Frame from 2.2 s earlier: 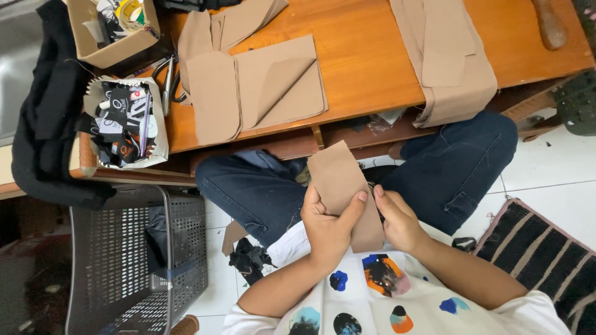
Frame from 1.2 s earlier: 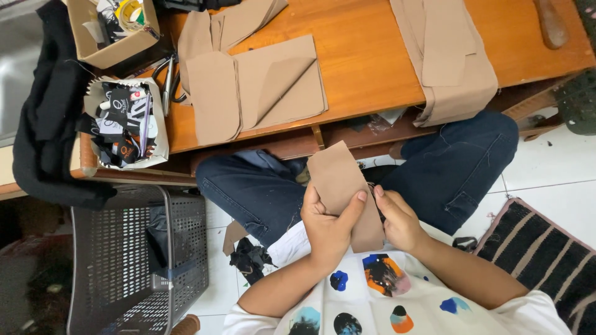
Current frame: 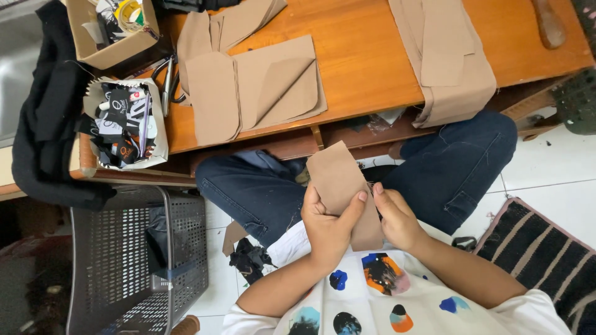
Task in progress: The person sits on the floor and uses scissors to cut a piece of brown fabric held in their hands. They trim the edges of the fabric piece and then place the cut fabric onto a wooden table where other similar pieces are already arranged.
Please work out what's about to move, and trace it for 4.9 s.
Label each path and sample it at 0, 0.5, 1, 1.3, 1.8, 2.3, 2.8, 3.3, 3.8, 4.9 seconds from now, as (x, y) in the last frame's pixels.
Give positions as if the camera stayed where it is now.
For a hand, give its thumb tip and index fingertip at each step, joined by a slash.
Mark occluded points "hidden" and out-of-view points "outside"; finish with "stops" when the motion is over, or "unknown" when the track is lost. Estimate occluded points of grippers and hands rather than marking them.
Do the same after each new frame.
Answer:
left hand: (366, 192)/(342, 181) (364, 194)/(341, 170) (349, 181)/(346, 171) (345, 182)/(354, 170) (365, 188)/(361, 176) stops

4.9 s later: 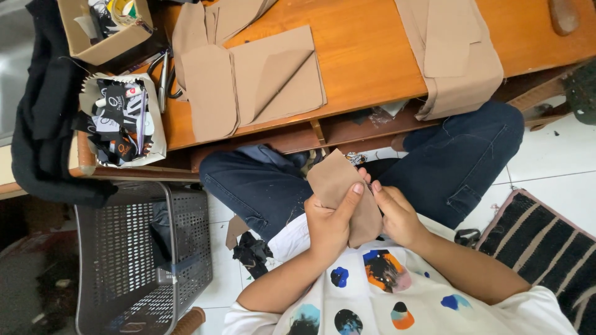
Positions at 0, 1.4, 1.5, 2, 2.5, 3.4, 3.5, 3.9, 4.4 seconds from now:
small black thread snips: hidden hidden hidden hidden hidden hidden hidden (372, 191) (398, 179)
left hand: (365, 184)/(361, 173) (365, 185)/(359, 171) (365, 185)/(361, 171) (363, 184)/(360, 172) (363, 186)/(359, 174) (363, 184)/(360, 174) (363, 184)/(360, 174) (357, 183)/(355, 172) (352, 187)/(350, 168)
right hand: (374, 183)/(369, 213) (374, 182)/(370, 212) (373, 180)/(368, 205) (371, 177)/(371, 216) (370, 174)/(366, 210) (372, 170)/(368, 212) (373, 169)/(367, 212) (386, 164)/(375, 205) (376, 175)/(372, 166)

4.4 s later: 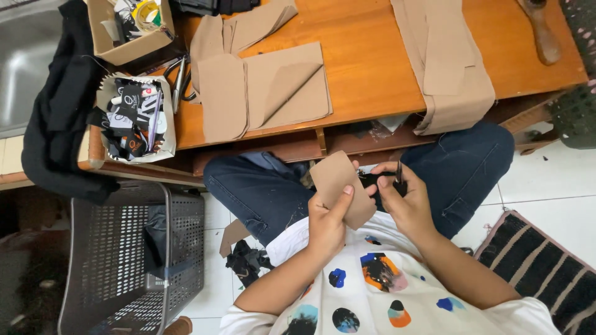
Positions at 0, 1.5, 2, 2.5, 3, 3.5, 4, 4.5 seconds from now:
small brown fabric piece: (342, 188) (350, 199) stops
small black thread snips: (399, 181) (399, 188) (385, 213) (381, 214) (375, 211) stops
left hand: (358, 183)/(356, 167) (363, 189)/(359, 184) (356, 190)/(354, 190) (364, 190)/(359, 186) (356, 184)/(357, 182) stops
right hand: (379, 177)/(375, 169) (373, 183)/(373, 183) (385, 199)/(372, 212) (379, 198)/(373, 220) (376, 196)/(369, 222) (376, 196)/(369, 219) stops

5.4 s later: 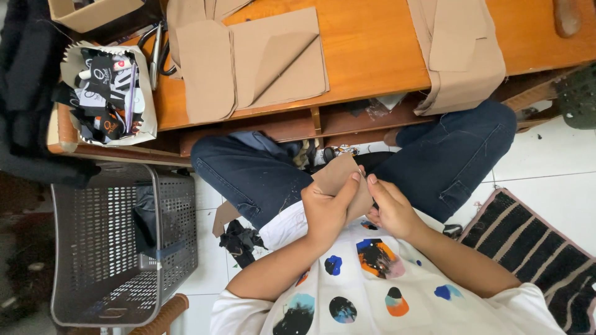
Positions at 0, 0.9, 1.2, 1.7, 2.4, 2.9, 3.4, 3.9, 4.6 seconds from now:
small brown fabric piece: (346, 186) (345, 186) (344, 186) (344, 185) (344, 185) (344, 184) (345, 184) (346, 183) (353, 171)
small black thread snips: (373, 199) (374, 198) (374, 198) (374, 198) (374, 195) (373, 197) (374, 195) (387, 184) (405, 171)
left hand: (359, 174)/(355, 169) (360, 174)/(354, 170) (359, 173)/(355, 168) (359, 173)/(355, 168) (361, 177)/(354, 168) (360, 176)/(355, 168) (359, 175)/(356, 166) (356, 174)/(356, 168) (379, 187)/(369, 171)
right hand: (371, 177)/(365, 204) (375, 176)/(362, 204) (374, 178)/(367, 203) (374, 179)/(366, 204) (375, 180)/(369, 204) (372, 179)/(365, 206) (374, 178)/(369, 204) (392, 169)/(373, 184) (379, 175)/(379, 169)

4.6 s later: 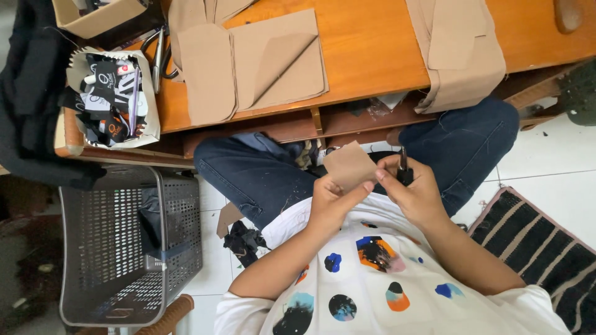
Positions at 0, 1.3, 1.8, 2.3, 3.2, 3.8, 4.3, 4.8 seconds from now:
small brown fabric piece: (352, 168) (356, 183) (352, 171) (350, 193) (358, 186) (366, 191) (370, 193) (372, 206)
small black thread snips: (404, 168) (400, 178) (397, 179) (394, 190) (405, 176) (435, 148) (421, 152) (401, 171)
left hand: (377, 184)/(368, 168) (315, 169)/(378, 146) (384, 189)/(382, 163) (317, 150)/(314, 143) (366, 181)/(353, 160) (372, 189)/(363, 172) (375, 190)/(366, 171) (371, 182)/(366, 171)
right hand: (378, 172)/(378, 167) (380, 185)/(377, 183) (373, 185)/(376, 179) (375, 198)/(376, 196) (385, 181)/(378, 167) (407, 144)/(401, 146) (391, 149)/(392, 151) (375, 170)/(374, 172)

